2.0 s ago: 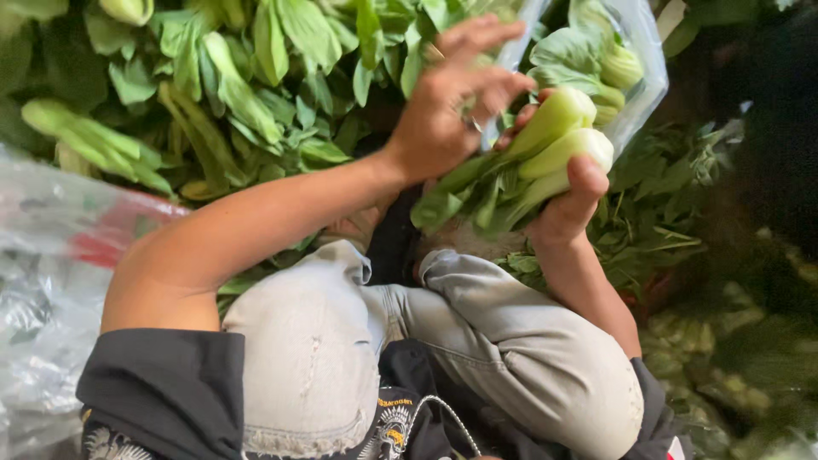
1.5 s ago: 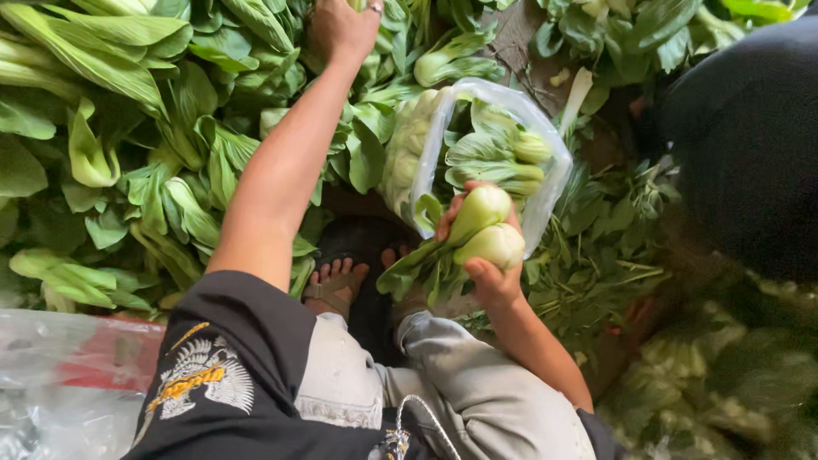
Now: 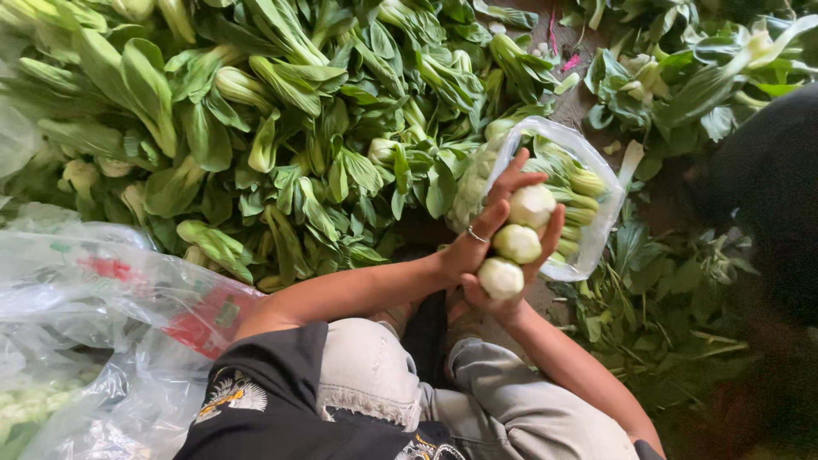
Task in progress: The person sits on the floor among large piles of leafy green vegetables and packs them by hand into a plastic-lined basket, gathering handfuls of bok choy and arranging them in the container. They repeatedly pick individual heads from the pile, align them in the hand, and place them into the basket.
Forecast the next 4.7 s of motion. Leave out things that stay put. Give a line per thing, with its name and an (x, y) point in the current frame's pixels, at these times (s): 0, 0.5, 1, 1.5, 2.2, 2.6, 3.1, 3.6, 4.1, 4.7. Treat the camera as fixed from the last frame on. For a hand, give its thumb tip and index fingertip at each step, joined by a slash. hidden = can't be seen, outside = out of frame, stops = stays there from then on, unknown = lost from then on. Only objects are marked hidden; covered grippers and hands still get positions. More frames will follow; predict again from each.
bunch of bok choy: (516, 243) (556, 249) (542, 247) (499, 235) (467, 225) (464, 234) (467, 220) (456, 219) (467, 230) (592, 243)
small bok choy head: hidden hidden (429, 72) (486, 147) (480, 164) (479, 174) (482, 165) (480, 169) (475, 178) (560, 202)
left hand: (498, 197)/(532, 164) (449, 128)/(476, 130) (444, 61)/(421, 73) (478, 162)/(492, 130) (462, 170)/(481, 141) (455, 174)/(484, 152) (440, 158)/(490, 147) (421, 225)/(454, 164) (442, 228)/(456, 174) (519, 348)/(554, 307)
right hand: (462, 274)/(563, 204) (581, 285)/(597, 198) (572, 278)/(575, 190) (473, 288)/(533, 186) (427, 286)/(502, 201) (424, 294)/(495, 207) (425, 291)/(500, 186) (416, 305)/(513, 189) (425, 297)/(516, 194) (640, 303)/(590, 207)

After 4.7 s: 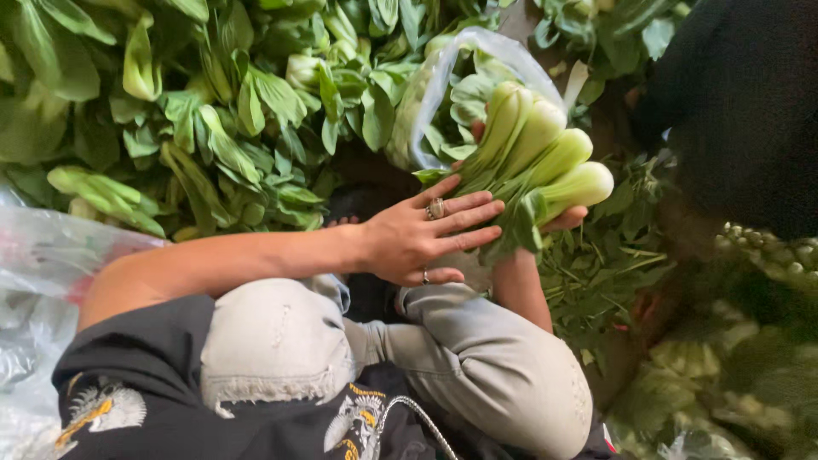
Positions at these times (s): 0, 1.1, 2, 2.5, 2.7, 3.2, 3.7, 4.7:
bunch of bok choy: (534, 164) (639, 145) (457, 100) (451, 90) (455, 103) (445, 80) (447, 113) (447, 113)
clear plastic bag of bok choy: (470, 96) (476, 120) (471, 116) (469, 106) (471, 109) (477, 99) (470, 101) (482, 113)
small bok choy head: (502, 118) (601, 107) hidden hidden hidden hidden hidden hidden
left hand: (462, 276)/(496, 232) (431, 62)/(435, 74) (445, 23)/(443, 34) outside/(461, 1) (470, 3)/(466, 13) (434, 107)/(401, 123) (439, 145)/(432, 155) (455, 17)/outside
right hand: (578, 222)/(534, 124) (578, 197)/(612, 104) (453, 113)/(460, 71) (460, 62)/(463, 34) (459, 60)/(460, 33) (458, 132)/(453, 114) (444, 152)/(437, 130) (458, 70)/(474, 30)

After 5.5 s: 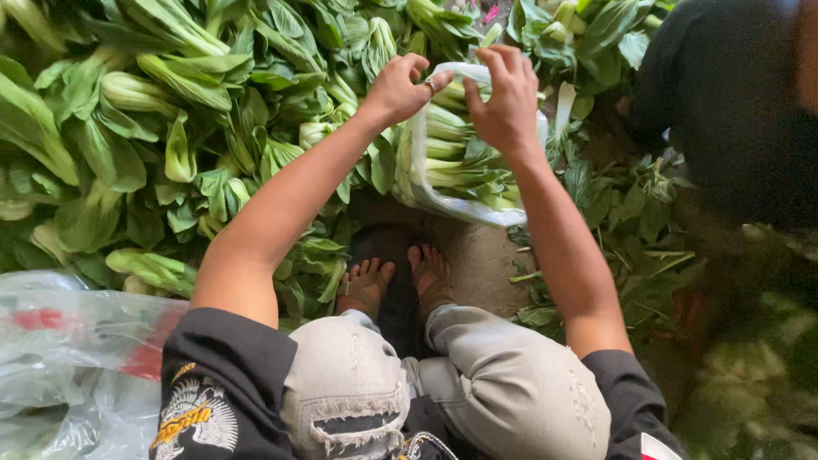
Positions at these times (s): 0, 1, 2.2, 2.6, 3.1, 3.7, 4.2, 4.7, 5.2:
clear plastic bag of bok choy: (468, 147) (480, 123) (484, 136) (453, 138) (476, 133) (474, 151) (470, 148) stops
left hand: (454, 74)/(430, 62) (448, 55)/(453, 22) (467, 67)/(465, 37) (461, 55)/(432, 14) (454, 47)/(468, 23) (444, 98)/(458, 75) (395, 159)/(382, 171) (413, 181)/(409, 199) (413, 183)/(405, 210)
right hand: (462, 86)/(476, 52) (471, 75)/(467, 46) (482, 112)/(482, 94) (457, 90)/(459, 70) (465, 88)/(469, 56) (444, 151)/(455, 109) (503, 149)/(508, 134) (430, 190)/(419, 170) (433, 192)/(422, 179)

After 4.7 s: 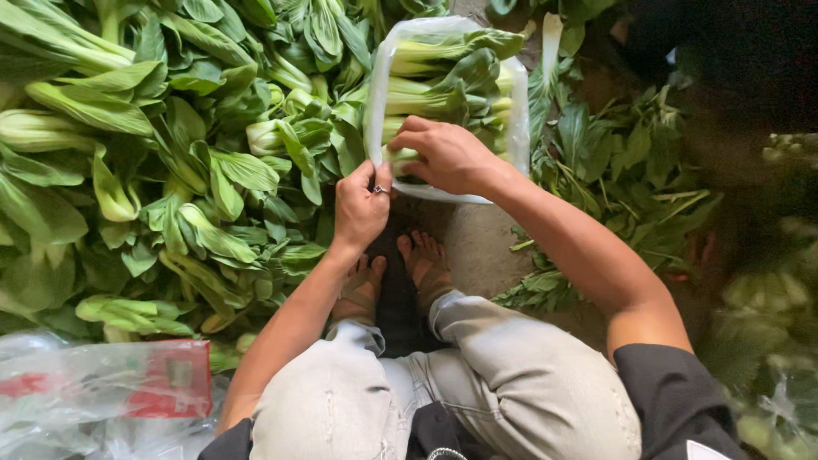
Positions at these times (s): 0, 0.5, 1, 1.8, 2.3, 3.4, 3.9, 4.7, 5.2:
clear plastic bag of bok choy: (447, 109) (443, 114) (433, 114) (443, 109) (454, 115) (453, 104) (438, 100) (421, 92) (427, 95)
left hand: (386, 165)/(387, 186) (387, 167)/(386, 198) (399, 15)/outside outside (442, 38)/(441, 24) (424, 4)/outside outside (444, 17)/outside (442, 20)/outside
right hand: (408, 172)/(391, 151) (412, 174)/(397, 161) (412, 42)/(408, 2) (404, 93)/(413, 25) (419, 118)/(431, 57) (423, 87)/(428, 46) (417, 83)/(418, 38) (417, 94)/(424, 21) (405, 90)/(424, 26)

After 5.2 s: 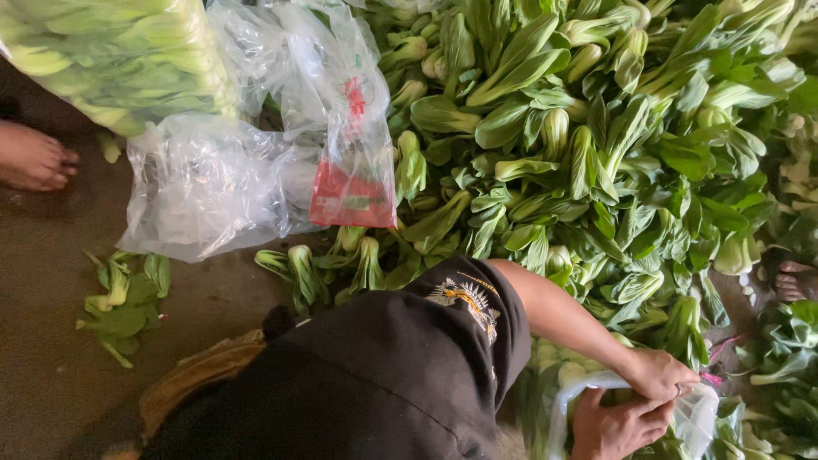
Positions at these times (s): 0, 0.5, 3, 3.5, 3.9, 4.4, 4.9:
clear plastic bag of bok choy: (620, 409) (615, 432) (623, 426) stops
bok choy head: hidden hidden (637, 253) outside (554, 427) (527, 407) (530, 408)
bok choy head: hidden hidden hidden hidden hidden (537, 331) (542, 360)
left hand: (688, 418)/(697, 402) (704, 406)/(717, 400) (658, 327)/(674, 284) (569, 333)/(583, 336) unknown
right hand: (605, 379)/(672, 397) (600, 386)/(672, 398) (582, 438)/(632, 409) (575, 446)/(602, 447) (534, 409)/(559, 408) (505, 412)/(550, 391) (504, 396)/(569, 386)

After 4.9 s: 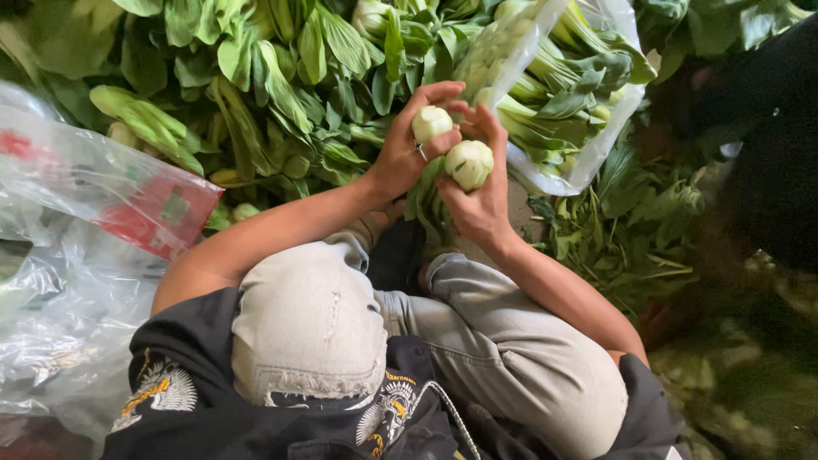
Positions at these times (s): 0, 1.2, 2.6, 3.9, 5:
bok choy head: (468, 165) (512, 157) (349, 80) (315, 97) (311, 77)
bok choy head: (432, 125) (414, 99) (323, 98) (276, 119) (294, 107)
large bok choy head: hidden hidden hidden (395, 66) (345, 62)
left hand: (450, 140)/(455, 98) (433, 104)/(413, 87) (366, 102)/(364, 83) (336, 136)/(324, 55) (346, 107)/(349, 87)
right hand: (443, 180)/(477, 113) (465, 163)/(497, 112) (427, 206)/(433, 145) (374, 107)/(426, 23) (323, 122)/(374, 56)

